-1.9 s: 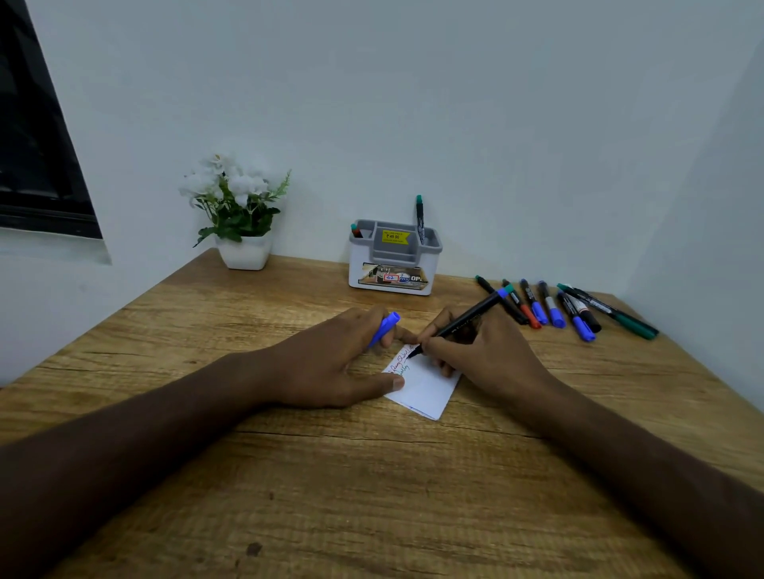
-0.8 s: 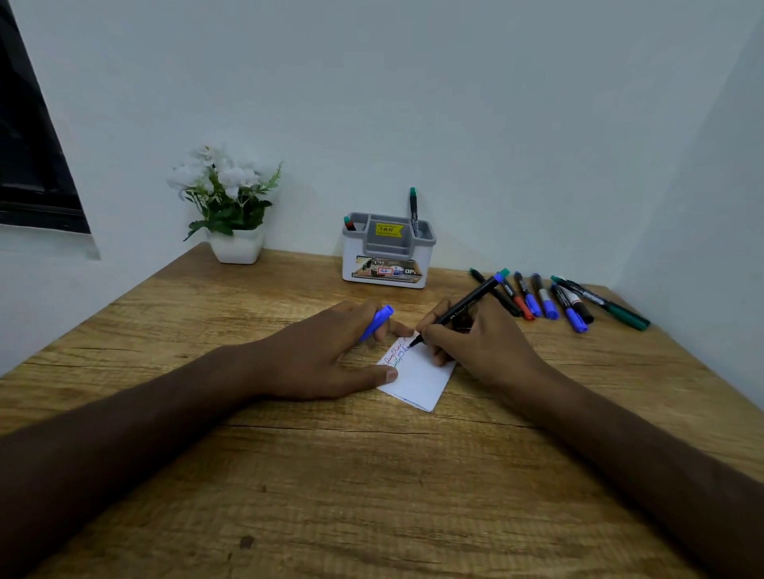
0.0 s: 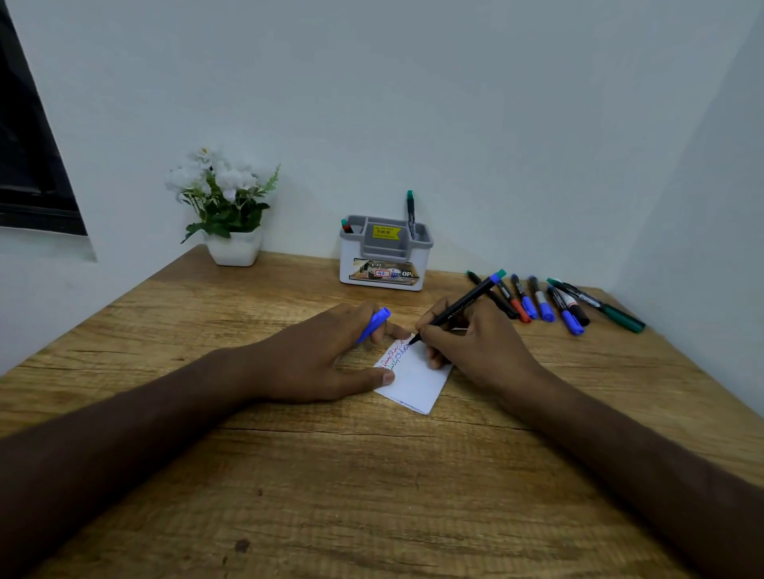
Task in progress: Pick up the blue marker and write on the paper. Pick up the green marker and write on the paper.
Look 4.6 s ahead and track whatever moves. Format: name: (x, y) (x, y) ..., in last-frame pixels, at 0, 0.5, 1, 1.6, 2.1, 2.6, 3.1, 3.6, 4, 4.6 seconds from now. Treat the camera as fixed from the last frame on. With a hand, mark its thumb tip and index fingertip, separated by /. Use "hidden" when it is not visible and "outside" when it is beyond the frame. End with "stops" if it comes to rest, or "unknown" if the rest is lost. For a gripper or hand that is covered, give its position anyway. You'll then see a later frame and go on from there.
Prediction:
blue marker with black barrel and teal end: (457, 307) (456, 305) (461, 304) (493, 286) (456, 295) (431, 303) (429, 300) (467, 165) (426, 208) (426, 224)
blue marker cap: (375, 324) (375, 321) (375, 321) (376, 322) (377, 325) (381, 333) (381, 330) (430, 203) hidden hidden
green marker with black barrel: (598, 306) (598, 306) (598, 306) (598, 306) (598, 306) (598, 306) (598, 306) (598, 306) (598, 306) (640, 321)
left hand: (394, 379)/(380, 350) (392, 378)/(380, 345) (395, 378)/(381, 349) (394, 374)/(381, 349) (393, 374)/(383, 341) (393, 371)/(374, 353) (397, 374)/(389, 337) (398, 375)/(418, 327) (399, 373)/(417, 326) (404, 376)/(425, 325)
right hand: (424, 327)/(422, 329) (425, 323)/(421, 324) (428, 320)/(426, 322) (457, 298)/(448, 294) (431, 301)/(428, 298) (395, 323)/(404, 316) (396, 314)/(396, 320) (453, 168)/(450, 190) (419, 224)/(434, 237) (514, 282)/(543, 264)

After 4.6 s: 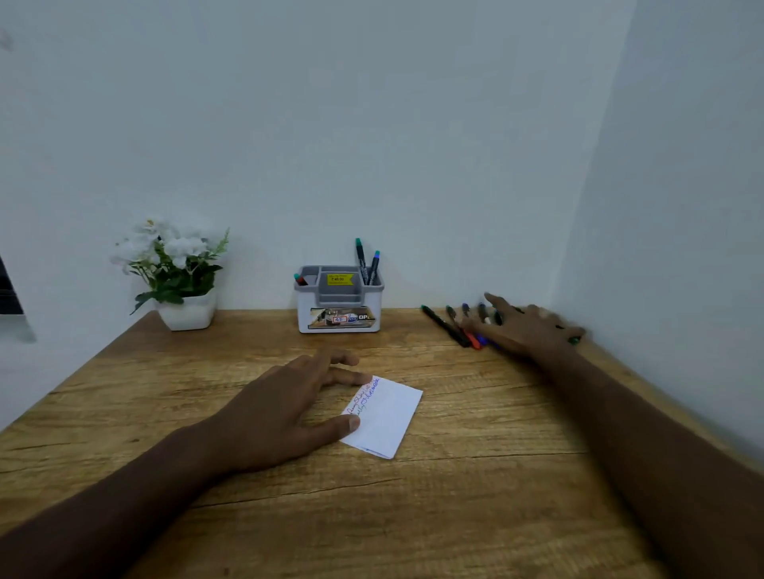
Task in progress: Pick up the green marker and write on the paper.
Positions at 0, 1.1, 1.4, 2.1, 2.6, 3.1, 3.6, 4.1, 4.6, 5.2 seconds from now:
green marker with black barrel: (571, 338) (415, 309) (422, 313) (385, 363) (390, 363) (408, 338) (400, 363) (390, 389) (390, 392) (393, 384)
green marker cap: hidden hidden hidden (350, 390) (350, 377) (331, 371) (325, 382) (319, 388) stops
red marker with black barrel: (466, 331) (406, 337) (397, 336) stops
blue-capped marker with dark barrel: (475, 327) (411, 331) stops
blue-capped marker with grey barrel: (483, 314) (415, 326) stops
white marker with black cap: hidden hidden (422, 321) (423, 330) (426, 343) stops
left hand: (365, 423)/(378, 371) (360, 420)/(369, 368) (358, 419)/(366, 371) (359, 420)/(366, 366) (348, 380)/(349, 385) (335, 369)/(321, 390) (350, 419)/(353, 391) (345, 420)/(334, 405) (344, 423)/(331, 405) (346, 421)/(350, 404)
right hand: (461, 314)/(487, 292) (429, 316)/(431, 323) (436, 321)/(430, 308) (391, 322)/(385, 339) (364, 360)/(356, 354) (398, 311)/(368, 334) (375, 364)/(371, 379) (373, 407)/(369, 408) (370, 409)/(370, 413) (368, 400)/(370, 403)

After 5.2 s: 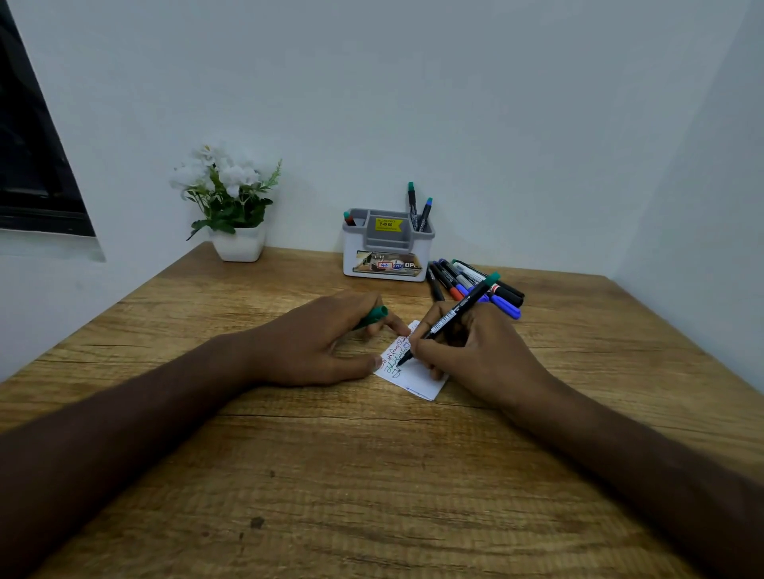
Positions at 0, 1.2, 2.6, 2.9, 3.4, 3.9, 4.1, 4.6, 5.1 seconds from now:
green marker with black barrel: (450, 319) (454, 316) (462, 307) (464, 305) (477, 292) (468, 300) (455, 304) (435, 312) (419, 281)
green marker cap: (372, 316) (373, 315) (372, 315) (371, 316) (375, 319) (375, 319) (374, 320) (385, 320) (377, 301)
left hand: (389, 359)/(396, 341) (387, 360)/(393, 341) (381, 361)/(381, 334) (378, 359)/(382, 335) (384, 360)/(397, 337) (385, 362)/(376, 344) (386, 363)/(375, 342) (401, 359)/(384, 337) (389, 303)/(401, 324)
right hand: (413, 342)/(415, 344) (416, 339)/(416, 342) (424, 331)/(424, 329) (427, 330)/(425, 330) (439, 317)/(438, 313) (437, 308)/(426, 304) (425, 312)/(420, 303) (397, 325)/(407, 321) (425, 343)/(430, 330)

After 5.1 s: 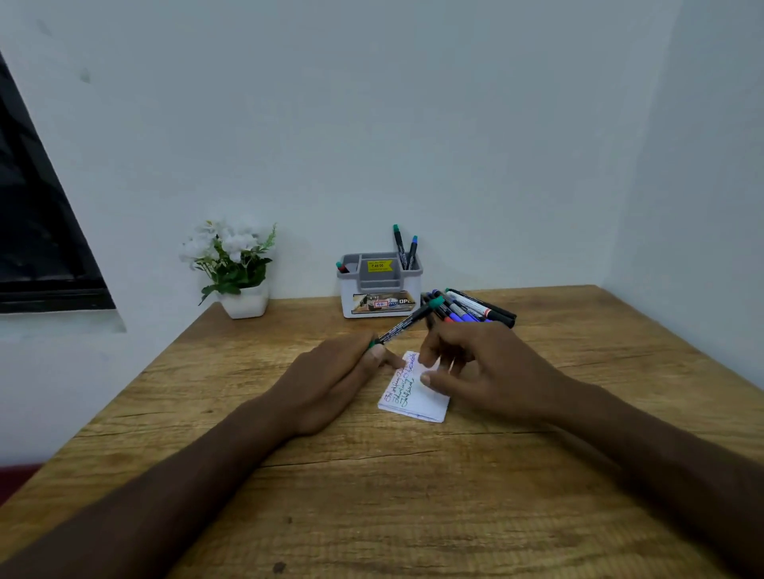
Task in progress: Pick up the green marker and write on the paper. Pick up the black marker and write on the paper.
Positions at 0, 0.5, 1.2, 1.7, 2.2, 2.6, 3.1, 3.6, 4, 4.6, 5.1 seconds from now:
green marker with black barrel: (405, 324) (307, 202) (338, 259) (342, 260) (348, 245) stops
green marker cap: (372, 344) (337, 227) hidden hidden hidden hidden hidden hidden hidden hidden hidden
black marker with teal end: (428, 315) (428, 315) (428, 315) (428, 315) (428, 315) (428, 315) (428, 315) (431, 326) (444, 312) (437, 330) (462, 308)
black marker cap: hidden (433, 327) (433, 327) (433, 327) (433, 327) (433, 327) (433, 327) (452, 331) (467, 335) (400, 352) (383, 356)
left hand: (382, 345)/(398, 362) (326, 210)/(324, 211) (360, 250)/(343, 256) (343, 251)/(338, 253) (346, 242)/(327, 222) (374, 343)/(374, 332) (390, 387)/(404, 364) (386, 388)/(408, 371) (386, 389)/(409, 366) (393, 354)/(396, 366) (402, 381)/(394, 379)
right hand: (420, 378)/(424, 365) (408, 390)/(412, 385) (408, 389)/(410, 386) (409, 389)/(412, 384) (410, 388)/(412, 383) (410, 383)/(408, 383) (444, 328)/(451, 348) (444, 339)/(446, 345) (457, 328)/(454, 329) (416, 341)/(400, 338) (450, 305)/(433, 325)

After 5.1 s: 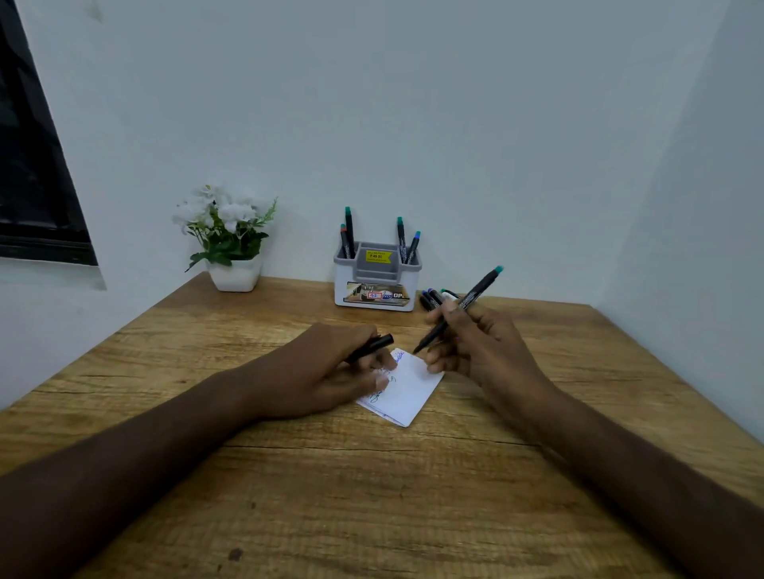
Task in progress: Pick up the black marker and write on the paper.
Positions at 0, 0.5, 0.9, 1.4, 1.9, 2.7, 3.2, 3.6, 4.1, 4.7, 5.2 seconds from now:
black marker with teal end: (458, 309) (441, 329) (439, 330) (441, 327) (441, 327) (443, 325) (444, 323) (448, 322) (447, 322) (491, 301) (457, 315)
left hand: (389, 375)/(380, 372) (388, 395)/(375, 366) (385, 394)/(377, 363) (388, 394)/(376, 365) (389, 395)/(377, 366) (388, 395)/(376, 367) (387, 393)/(372, 367) (387, 394)/(378, 359) (387, 394)/(379, 356) (388, 395)/(382, 355) (386, 391)/(373, 369)
right hand: (447, 303)/(427, 323) (408, 350)/(409, 354) (411, 351)/(407, 352) (413, 350)/(409, 352) (413, 350)/(408, 349) (417, 348)/(412, 347) (418, 345)/(413, 345) (422, 344)/(417, 345) (422, 342)/(417, 342) (455, 314)/(451, 307) (440, 319)/(427, 322)

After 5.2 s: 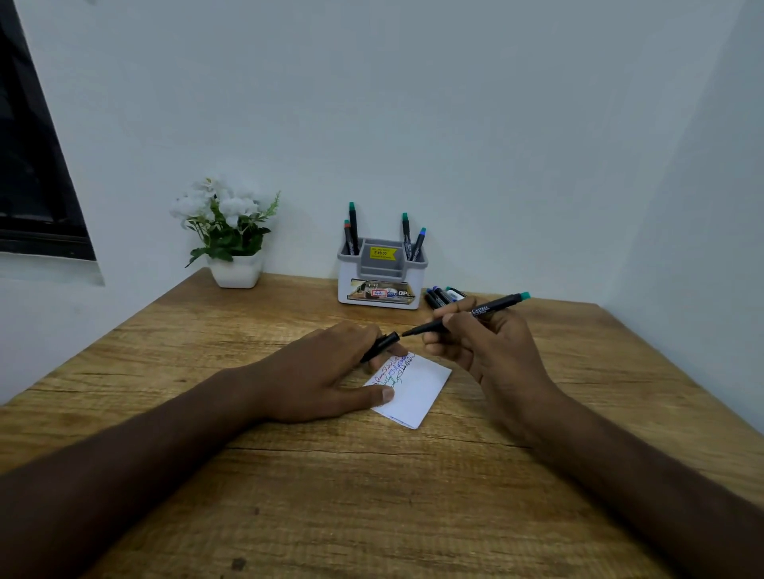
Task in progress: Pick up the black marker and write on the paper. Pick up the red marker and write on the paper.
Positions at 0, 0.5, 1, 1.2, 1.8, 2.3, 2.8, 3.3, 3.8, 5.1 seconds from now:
black marker with teal end: (468, 314) (433, 326) (430, 321) (416, 310) (340, 193) (347, 209) (352, 240) stops
black marker cap: (381, 346) (388, 346) (395, 338) (383, 332) (359, 226) hidden hidden hidden hidden hidden
red marker with black barrel: (432, 301) (432, 301) (432, 301) (432, 301) (432, 301) (432, 301) (432, 301) (452, 316) (445, 322) (445, 314)
small white folded paper: (408, 389) (408, 389) (408, 389) (432, 385) (390, 385) (390, 386) (390, 386) (407, 377) (402, 384) (402, 384)
left hand: (393, 392)/(380, 369) (395, 363)/(379, 364) (391, 350)/(383, 360) (382, 337)/(395, 349) (365, 227)/(364, 238) (357, 241)/(338, 244) (360, 269)/(333, 234) (401, 375)/(408, 362) (399, 380)/(412, 367) (395, 344)/(392, 333)
right hand: (448, 317)/(436, 320) (409, 331)/(410, 348) (413, 322)/(405, 349) (427, 385)/(411, 383) (385, 389)/(374, 361) (385, 390)/(375, 362) (385, 386)/(373, 358) (457, 328)/(445, 312) (451, 344)/(452, 344) (429, 322)/(409, 319)

